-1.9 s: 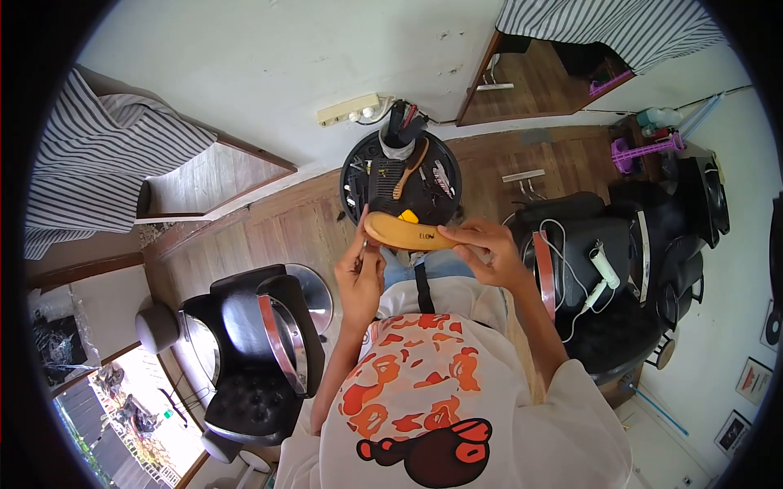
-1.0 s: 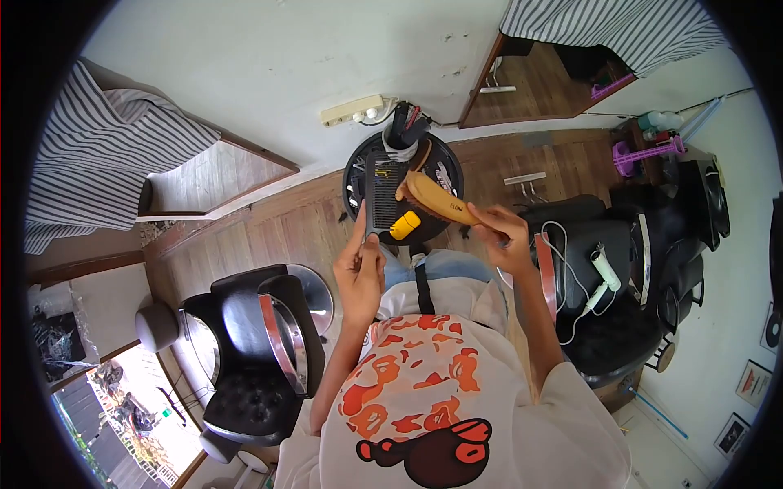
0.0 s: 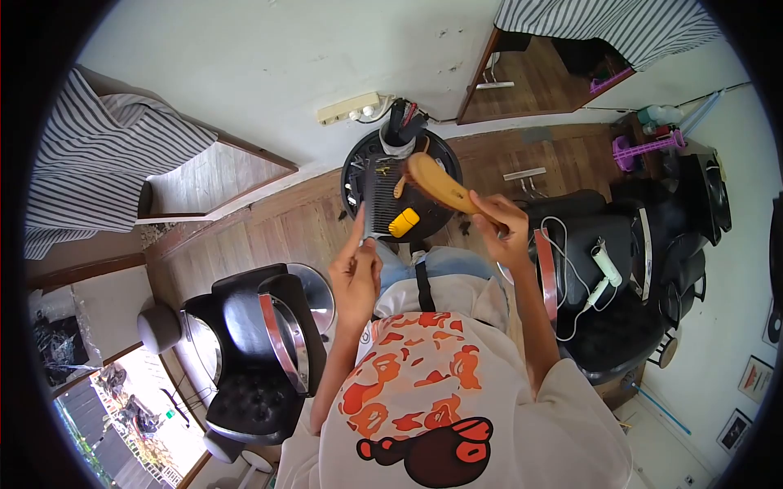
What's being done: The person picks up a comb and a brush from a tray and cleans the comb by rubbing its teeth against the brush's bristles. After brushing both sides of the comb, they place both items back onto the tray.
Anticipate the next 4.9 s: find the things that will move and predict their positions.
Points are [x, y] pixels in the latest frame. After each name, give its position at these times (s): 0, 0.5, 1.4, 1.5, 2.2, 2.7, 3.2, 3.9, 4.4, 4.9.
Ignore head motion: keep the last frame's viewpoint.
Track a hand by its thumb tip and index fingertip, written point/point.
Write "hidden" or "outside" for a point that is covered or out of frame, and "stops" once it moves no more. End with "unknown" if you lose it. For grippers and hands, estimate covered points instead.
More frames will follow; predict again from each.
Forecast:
wooden brush with reddish bristles: [440, 185] [444, 184] [402, 203] [397, 183] [427, 175] [417, 169] [408, 163] [390, 198] [377, 224] [388, 223]
gray wide-tooth comb: [379, 199] [383, 207] [399, 227] [408, 218] [400, 213] [411, 213] [409, 213] [393, 222] [390, 230] [386, 239]
left hand: [368, 243]/[360, 208] [383, 254]/[374, 221] [393, 244]/[386, 229] [409, 252]/[401, 236] [391, 240]/[377, 221] [401, 240]/[390, 223] [412, 246]/[404, 227] [391, 235]/[380, 220] [388, 245]/[380, 229] [390, 247]/[379, 234]
right hand: [473, 222]/[470, 196] [478, 220]/[475, 196] [454, 235]/[440, 206] [448, 222]/[434, 194] [467, 213]/[458, 183] unknown

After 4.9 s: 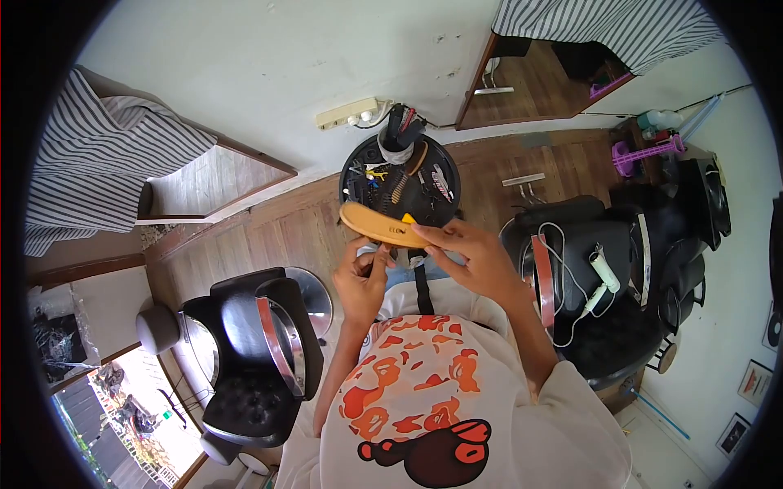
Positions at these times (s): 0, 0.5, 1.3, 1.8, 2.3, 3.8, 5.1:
wooden brush with reddish bristles: [384, 227] [374, 199] [379, 173] [400, 171] [439, 176] [501, 211] [450, 207]
gray wide-tooth comb: [382, 243] [400, 235] [403, 221] [396, 220] [409, 249] [490, 131] hidden
black double-sided comb: hidden hidden hidden hidden hidden [389, 238] [393, 210]
left hand: [385, 251]/[375, 238] [392, 245]/[381, 229] [401, 248]/[392, 231] [393, 249]/[384, 231] [396, 275]/[389, 259] [397, 267]/[391, 254] [395, 244]/[393, 219]
right hand: [434, 251]/[418, 227] [427, 236]/[412, 208] [427, 217]/[417, 188] [436, 212]/[428, 183] [426, 224]/[431, 220] [518, 266]/[521, 239] [471, 238]/[473, 214]

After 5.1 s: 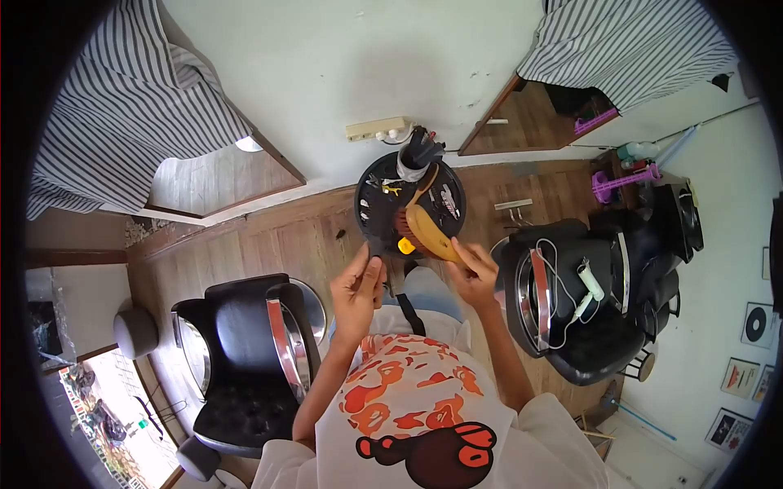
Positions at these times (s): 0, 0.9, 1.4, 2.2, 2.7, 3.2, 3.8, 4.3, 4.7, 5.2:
wooden brush with reddish bristles: [429, 233] [417, 227] [404, 222] [424, 243] [419, 242] [407, 231] [401, 245] [411, 242] [397, 236] [400, 241]
black double-sided comb: [378, 231] [379, 236] [387, 246] [368, 218] [360, 211] [373, 230] [373, 242] [381, 256] [379, 257] [390, 264]
left hand: [377, 263]/[377, 240] [378, 272]/[379, 248] [383, 273]/[387, 252] [363, 255]/[366, 232] [353, 252]/[355, 229] [372, 263]/[373, 239] [372, 262]/[372, 236] [382, 273]/[380, 249] [377, 274]/[377, 252] [383, 279]/[384, 256]
right hand: [447, 263]/[451, 241] [437, 262]/[444, 239] [428, 257]/[435, 232] [441, 273]/[447, 250] [437, 270]/[442, 248] [440, 260]/[447, 238] [429, 278]/[433, 252] [448, 265]/[446, 232] [442, 269]/[433, 232] [447, 275]/[435, 239]

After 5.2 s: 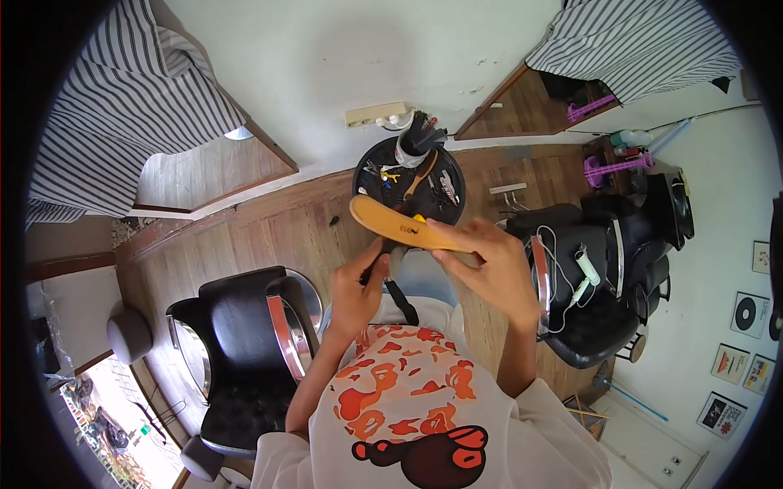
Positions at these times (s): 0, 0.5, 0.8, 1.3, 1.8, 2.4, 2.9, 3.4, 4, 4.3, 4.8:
wooden brush with reddish bristles: [398, 225] [402, 208] [401, 208] [398, 214] [369, 242] [383, 224] [388, 197] [385, 174] [406, 215] [400, 205] [407, 206]
black double-sided comb: [387, 248] [401, 242] [395, 241] [400, 245] [384, 264] [384, 248] [407, 242] [406, 236] [368, 223] [372, 227] [390, 235]
left hand: [381, 263]/[381, 239] [392, 266]/[392, 244] [389, 266]/[388, 245] [393, 270]/[392, 248] [394, 267]/[394, 245] [387, 267]/[387, 243] [392, 271]/[392, 247] [390, 267]/[392, 242] [362, 256]/[354, 228] [363, 259]/[358, 228] [382, 265]/[377, 233]
right hand: [446, 257]/[434, 222] [447, 247]/[438, 214] [445, 244]/[438, 211] [443, 245]/[432, 214] [419, 260]/[400, 232] [433, 254]/[417, 225] [435, 231]/[420, 203] [431, 221]/[419, 193] [434, 248]/[438, 224] [422, 239]/[432, 214] [428, 241]/[439, 215]

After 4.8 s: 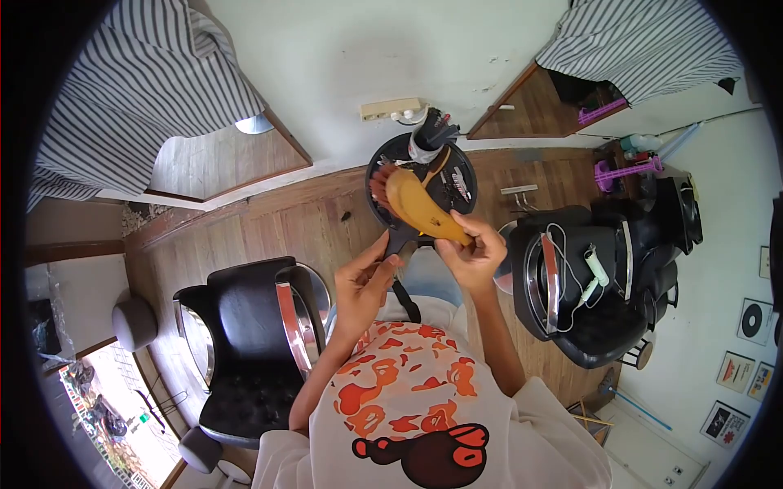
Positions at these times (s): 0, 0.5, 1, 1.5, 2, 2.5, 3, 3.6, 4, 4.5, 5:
wooden brush with reddish bristles: [420, 205] [422, 216] [422, 217] [424, 218] [445, 220] [443, 224] [419, 213] [402, 184] [397, 181] [387, 188] [389, 176]
left hand: [393, 263]/[389, 231] [392, 268]/[389, 236] [393, 267]/[388, 233] [394, 267]/[391, 234] [390, 265]/[386, 232] [389, 257]/[384, 227] [395, 264]/[397, 237] [390, 260]/[390, 232] [399, 266]/[403, 240] [400, 262]/[401, 237] [381, 257]/[378, 233]
right hand: [439, 240]/[451, 215] [442, 246]/[454, 221] [443, 248]/[455, 223] [446, 250]/[457, 224] [460, 251]/[473, 227] [470, 257]/[477, 231] [461, 243]/[462, 213] [444, 219]/[443, 195] [433, 209]/[430, 185] [427, 215]/[422, 193] [426, 209]/[424, 184]

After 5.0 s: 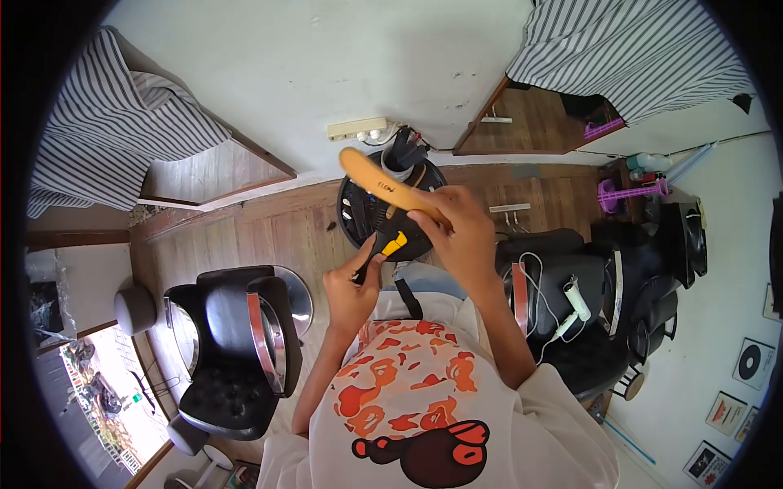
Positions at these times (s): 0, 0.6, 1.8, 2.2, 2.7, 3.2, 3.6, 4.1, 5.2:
wooden brush with reddish bristles: [384, 185] [421, 197] [454, 389] [458, 391] [461, 389] [463, 383] [463, 321] [458, 256] [432, 210]
black double-sided comb: [384, 233] [379, 242] [421, 164] [421, 164] [421, 164] [421, 164] hidden hidden hidden
black vented hairbrush: hidden hidden [329, 229] [338, 226] [342, 245] [337, 234] [370, 269] [415, 271] [379, 190]
left hand: [375, 263]/[373, 239] [365, 288]/[361, 269] [402, 192]/[396, 181] [343, 223]/[330, 216] [350, 232]/[337, 229] [328, 218]/[327, 221] [335, 247]/[334, 247] [412, 273]/[424, 271] [377, 235]/[384, 243]
right hand: [420, 219]/[418, 195] [442, 226]/[446, 209] [477, 417]/[482, 403] [483, 416]/[488, 402] [484, 413]/[488, 399] [487, 409]/[491, 394] [465, 354]/[472, 341] [440, 302]/[444, 301] [449, 241]/[450, 219]

